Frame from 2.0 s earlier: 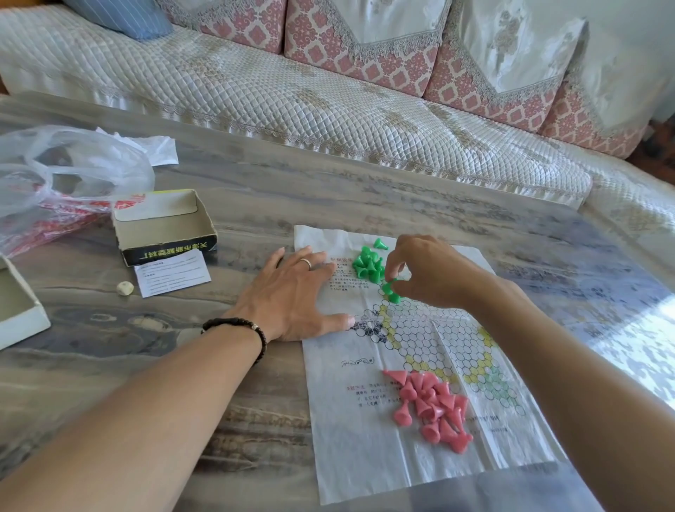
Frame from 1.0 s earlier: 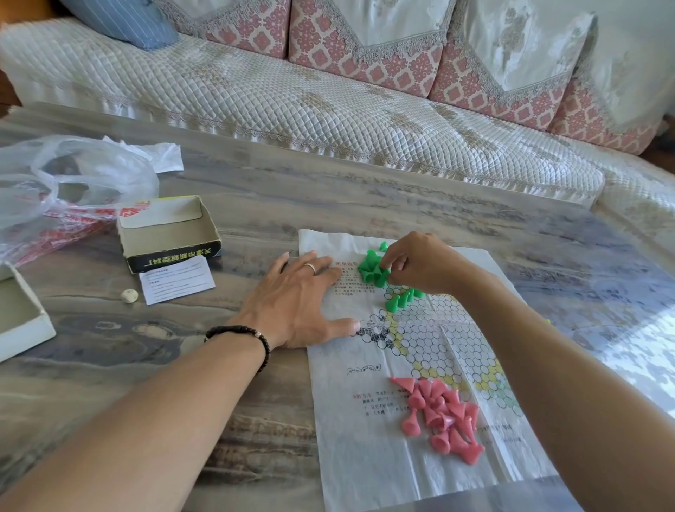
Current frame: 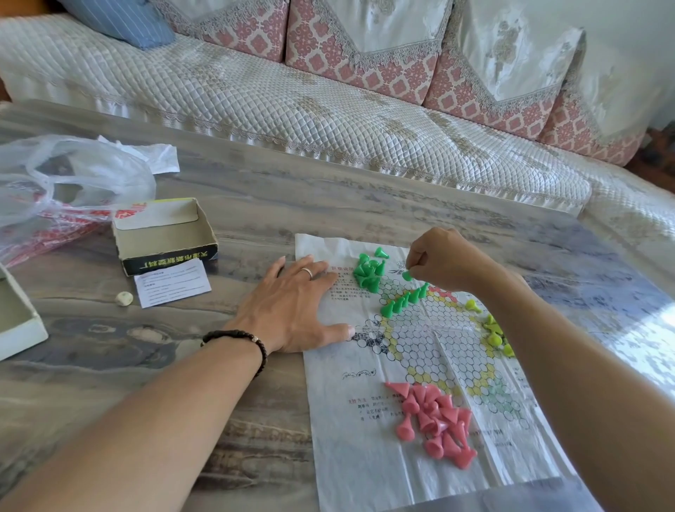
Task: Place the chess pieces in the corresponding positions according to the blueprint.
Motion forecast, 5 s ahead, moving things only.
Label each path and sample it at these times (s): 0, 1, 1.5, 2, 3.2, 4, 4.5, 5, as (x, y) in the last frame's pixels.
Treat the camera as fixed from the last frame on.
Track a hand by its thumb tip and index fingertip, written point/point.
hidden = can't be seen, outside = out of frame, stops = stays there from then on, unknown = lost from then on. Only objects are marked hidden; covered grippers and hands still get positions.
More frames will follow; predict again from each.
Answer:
green cone game piece: (381, 253) (381, 253) (399, 245) (410, 250) (401, 290) stops
green cone game piece: hidden hidden hidden hidden hidden hidden (380, 250) (392, 268)
right hand: (418, 265)/(414, 270) (398, 243)/(384, 239) (403, 246)/(396, 243) (414, 246)/(411, 248) (398, 269)/(390, 266) (351, 279)/(348, 278) (383, 256)/(363, 248) (394, 260)/(388, 261)

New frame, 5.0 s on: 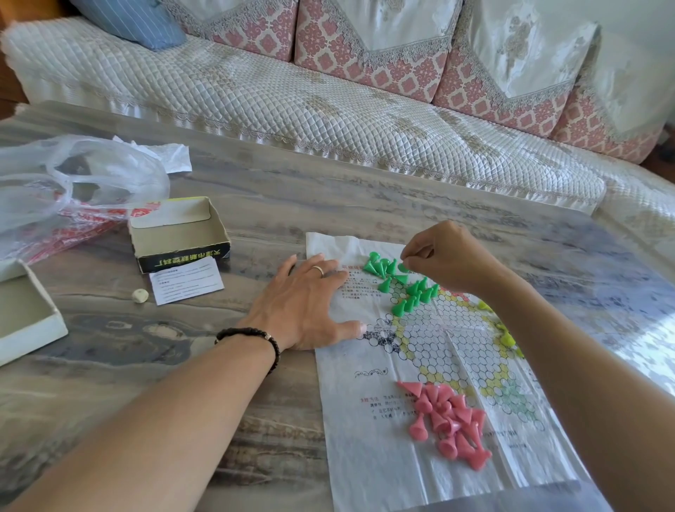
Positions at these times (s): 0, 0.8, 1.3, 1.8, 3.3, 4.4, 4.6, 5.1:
green cone game piece: (404, 267) (403, 291) stops
right hand: (406, 259)/(400, 259) (410, 278)/(401, 285) (408, 261)/(399, 263) (408, 267)/(395, 269) (398, 285)/(393, 290) (398, 265)/(387, 270) (386, 262)/(376, 259) (365, 257)/(360, 254)

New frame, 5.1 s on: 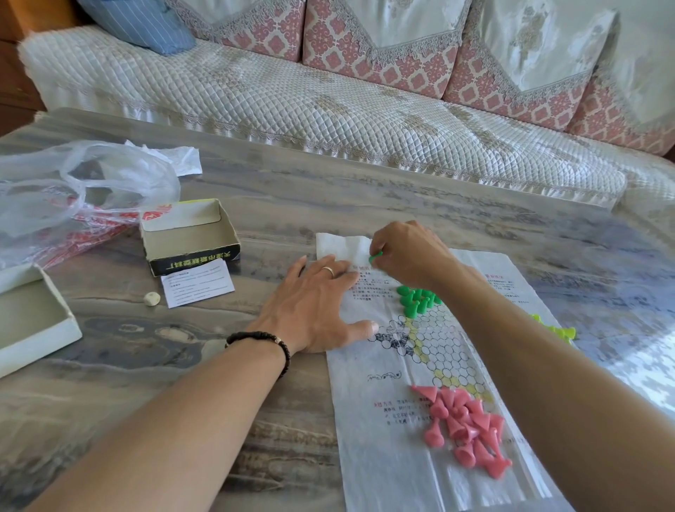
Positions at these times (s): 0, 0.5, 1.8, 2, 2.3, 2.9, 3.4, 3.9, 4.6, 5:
green cone game piece: (376, 258) (416, 259) (413, 285) stops
green cone game piece: hidden hidden hidden hidden (384, 260) (424, 248) (421, 273) (420, 280) stops
green cone game piece: hidden hidden hidden hidden hidden (401, 264) (401, 264) (401, 264) (401, 265) (410, 275)
right hand: (376, 257)/(371, 254) (429, 250)/(416, 255) (410, 253)/(397, 256) (395, 262)/(381, 259) (396, 254)/(378, 258) (429, 242)/(424, 247) (431, 259)/(422, 266) (428, 269)/(417, 273) (414, 252)/(405, 262) (414, 259)/(406, 264)

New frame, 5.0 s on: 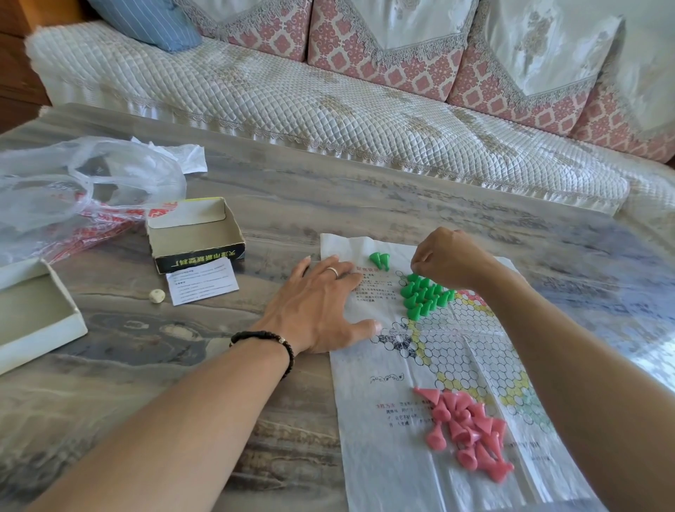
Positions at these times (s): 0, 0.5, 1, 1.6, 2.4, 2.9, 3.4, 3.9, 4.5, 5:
green cone game piece: (384, 262) (384, 262) (407, 228) (406, 266) (404, 282) stops
green cone game piece: (376, 259) (376, 259) (376, 259) (376, 259) (376, 259) (385, 248) (401, 266) (400, 271) stops
left hand: (381, 320)/(363, 266) (380, 320)/(363, 266) (379, 320)/(363, 265) (379, 324)/(362, 263) (379, 321)/(362, 262) (378, 320)/(361, 263) (379, 319)/(361, 263) (379, 320)/(362, 263) (385, 353)/(371, 284) (407, 407)/(388, 325)
right hand: (417, 261)/(409, 267) (386, 253)/(380, 245) (407, 231)/(406, 226) (413, 257)/(406, 262) (390, 251)/(390, 256) (387, 254)/(383, 256) (405, 252)/(399, 256) (400, 253)/(400, 257) (440, 280)/(432, 283) (440, 382)/(436, 379)

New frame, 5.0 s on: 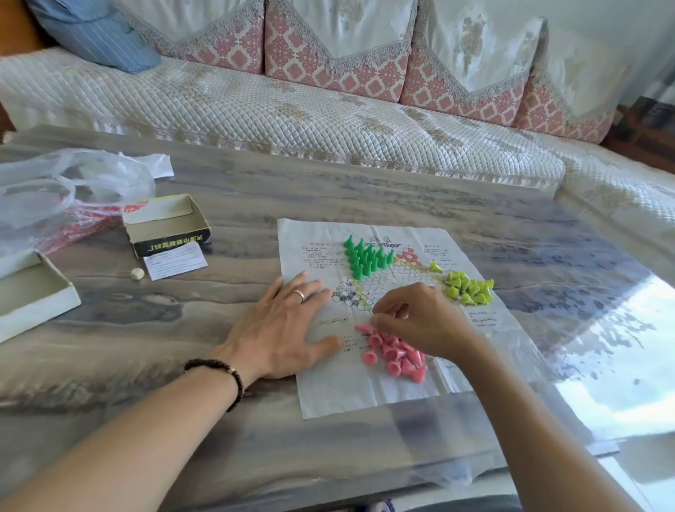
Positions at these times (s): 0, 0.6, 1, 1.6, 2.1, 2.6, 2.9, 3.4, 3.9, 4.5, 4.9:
pink cone game piece: (365, 328) (382, 314) (392, 304) (373, 312) stops
pink cone game piece: hidden hidden hidden hidden hidden hidden (394, 303) (384, 316) stops
right hand: (372, 317)/(371, 317) (383, 280)/(380, 287) (394, 296)/(392, 301) (371, 306)/(374, 305) (383, 323)/(381, 324) (393, 293)/(398, 289) (394, 302)/(389, 301) (387, 312)/(382, 310) (397, 321)/(403, 327) (404, 301)/(412, 295) (404, 316)/(399, 315)

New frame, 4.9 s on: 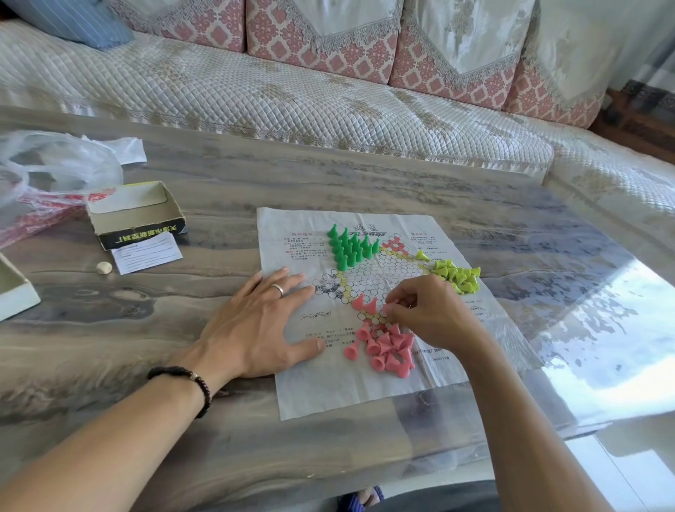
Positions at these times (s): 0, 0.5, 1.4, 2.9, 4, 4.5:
right hand: (390, 307)/(385, 306) (383, 312)/(384, 309) (416, 298)/(413, 303) (419, 327)/(409, 325) (413, 322)/(410, 323) (409, 322)/(406, 322)

